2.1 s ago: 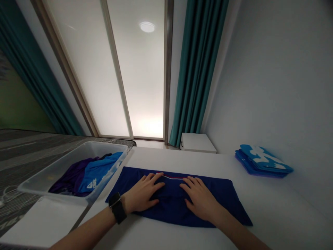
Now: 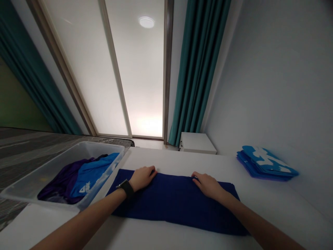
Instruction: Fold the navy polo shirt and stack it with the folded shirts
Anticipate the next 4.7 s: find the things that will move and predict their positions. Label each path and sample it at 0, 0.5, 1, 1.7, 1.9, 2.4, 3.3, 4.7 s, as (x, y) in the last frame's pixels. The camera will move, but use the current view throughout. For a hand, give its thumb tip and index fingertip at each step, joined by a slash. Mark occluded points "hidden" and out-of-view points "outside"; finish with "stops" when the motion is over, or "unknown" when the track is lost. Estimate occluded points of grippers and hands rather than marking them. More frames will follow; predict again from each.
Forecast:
navy polo shirt: (174, 199) (174, 199) (176, 199) (168, 196) (166, 196) stops
left hand: (156, 171)/(153, 174) (165, 175)/(164, 174) (169, 182)/(170, 176) (197, 203)/(198, 184) (197, 202)/(198, 184) (195, 200)/(197, 183) (209, 176)/(209, 177) (196, 170)/(198, 169)
right hand: (194, 179)/(193, 178) (187, 178)/(186, 177) (182, 186)/(180, 173) (217, 180)/(213, 183) (219, 185)/(216, 186) (225, 185)/(221, 180) (234, 202)/(226, 194) (208, 198)/(206, 183)

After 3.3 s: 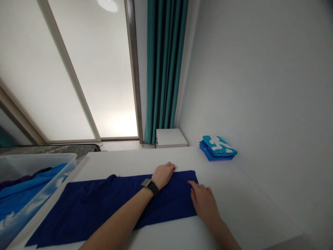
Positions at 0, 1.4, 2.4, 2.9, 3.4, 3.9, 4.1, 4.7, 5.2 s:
navy polo shirt: (123, 202) (124, 202) (136, 201) (132, 202) stops
left hand: (174, 169)/(174, 171) (160, 166)/(162, 165) (157, 175)/(160, 173) (160, 176)/(160, 175) (159, 173)/(158, 177) (162, 171)/(163, 174) (162, 174)/(160, 179) (161, 175)/(155, 180) (156, 173)/(151, 180)
right hand: (194, 188)/(188, 183) (171, 191)/(171, 177) (171, 171)/(168, 169) (172, 170)/(170, 172) (171, 171)/(168, 174) (173, 172)/(168, 171) (174, 173)/(168, 176) (174, 172)/(169, 173) (181, 171)/(177, 169)

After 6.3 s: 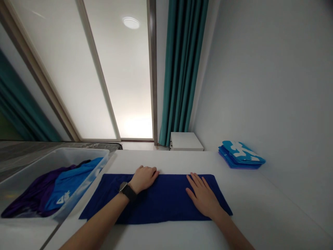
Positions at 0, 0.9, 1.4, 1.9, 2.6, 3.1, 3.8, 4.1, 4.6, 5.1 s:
navy polo shirt: (156, 197) (161, 199) (160, 199) (161, 199) (163, 199) (162, 200) (160, 200) (161, 200) (162, 200) (164, 203)
left hand: (158, 171)/(154, 176) (127, 180)/(127, 178) (118, 171)/(111, 179) (111, 172)/(113, 173) (112, 178)/(112, 171) (111, 174)/(115, 176) (110, 175)/(111, 179) (110, 175)/(114, 177) (111, 174)/(110, 176) (112, 180)/(114, 178)
right hand: (186, 188)/(187, 176) (144, 177)/(142, 175) (146, 176)/(148, 180) (147, 177)/(148, 180) (146, 177)/(148, 181) (146, 177)/(148, 180) (147, 177)/(148, 181) (146, 178)/(148, 182) (147, 176)/(150, 179) (150, 178)/(152, 181)

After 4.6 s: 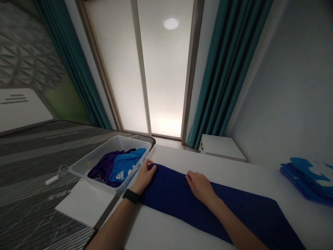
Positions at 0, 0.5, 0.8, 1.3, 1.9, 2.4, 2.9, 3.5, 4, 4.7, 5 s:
left hand: (156, 165)/(154, 166) (156, 170)/(157, 168) (156, 173)/(157, 170) (158, 175)/(162, 172) (158, 175)/(161, 173) (158, 175)/(162, 173) (208, 187)/(205, 185) (181, 170)/(174, 175) (175, 167)/(168, 173) (188, 178)/(189, 172) (206, 199)/(207, 185)
right hand: (187, 176)/(189, 179) (189, 179)/(191, 182) (189, 180)/(190, 183) (191, 182)/(191, 184) (192, 180)/(194, 185) (196, 181)/(200, 188) (217, 185)/(217, 190) (220, 182)/(223, 188) (232, 186)/(234, 192) (224, 189)/(218, 182) (207, 200)/(202, 184)

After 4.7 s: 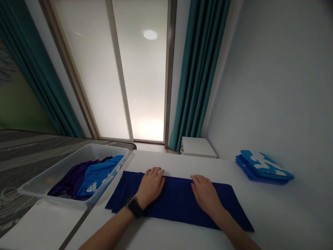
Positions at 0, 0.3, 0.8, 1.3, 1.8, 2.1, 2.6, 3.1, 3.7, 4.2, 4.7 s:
navy polo shirt: (176, 199) (176, 200) (176, 200) (176, 200) (176, 200) (176, 200) (176, 200) (176, 200) (176, 200) (177, 198) (180, 193)
left hand: (163, 178)/(165, 173) (179, 195)/(180, 182) (158, 190)/(158, 177) (152, 190)/(152, 177) (174, 193)/(173, 179) (192, 204)/(189, 186) (187, 202)/(188, 186) (161, 198)/(161, 180) (149, 193)/(149, 178) (151, 191)/(151, 177) (154, 179)/(158, 169)
right hand: (193, 184)/(190, 178) (180, 196)/(177, 182) (178, 195)/(178, 181) (201, 192)/(203, 181) (204, 194)/(207, 182) (204, 194)/(207, 182) (185, 199)/(185, 185) (184, 200)/(185, 184) (189, 196)/(192, 183) (206, 197)/(205, 184) (212, 203)/(209, 188)

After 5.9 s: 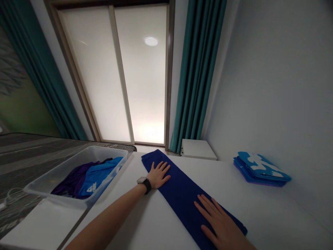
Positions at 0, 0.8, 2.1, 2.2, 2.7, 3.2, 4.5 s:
navy polo shirt: (180, 190) (181, 199) (186, 212) (187, 212) (185, 216) (183, 216) (184, 203)
left hand: (170, 176)/(171, 166) (178, 186)/(174, 173) outside/(189, 228) outside/(189, 230) outside outside/(179, 246) (166, 234)/(171, 209)
right hand: (201, 225)/(194, 202) (177, 233)/(182, 207) unknown

